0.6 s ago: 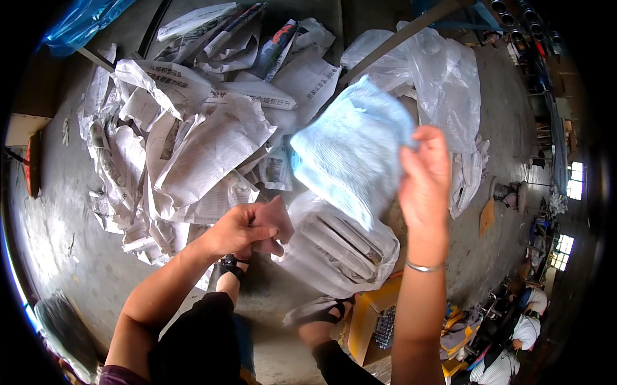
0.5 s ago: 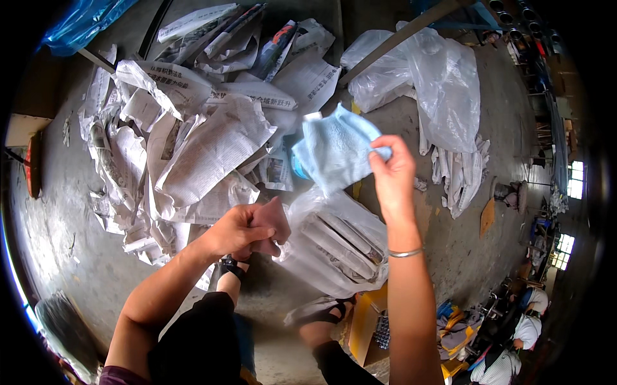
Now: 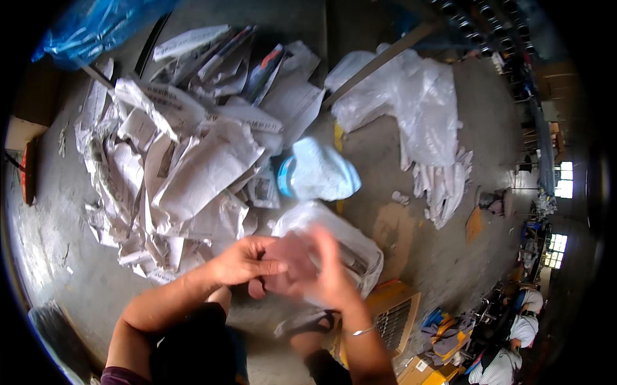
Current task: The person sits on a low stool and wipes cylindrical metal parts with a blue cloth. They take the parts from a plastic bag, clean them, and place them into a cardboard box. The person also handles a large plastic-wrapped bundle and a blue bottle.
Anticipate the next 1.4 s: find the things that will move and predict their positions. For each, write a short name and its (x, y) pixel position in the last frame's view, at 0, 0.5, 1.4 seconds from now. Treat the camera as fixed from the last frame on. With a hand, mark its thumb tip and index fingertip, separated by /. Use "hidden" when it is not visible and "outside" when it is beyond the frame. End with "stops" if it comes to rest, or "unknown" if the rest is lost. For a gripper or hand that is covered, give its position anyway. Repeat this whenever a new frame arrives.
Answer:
left hand: (286, 266)/(291, 260) (287, 269)/(291, 244) (284, 289)/(289, 275)

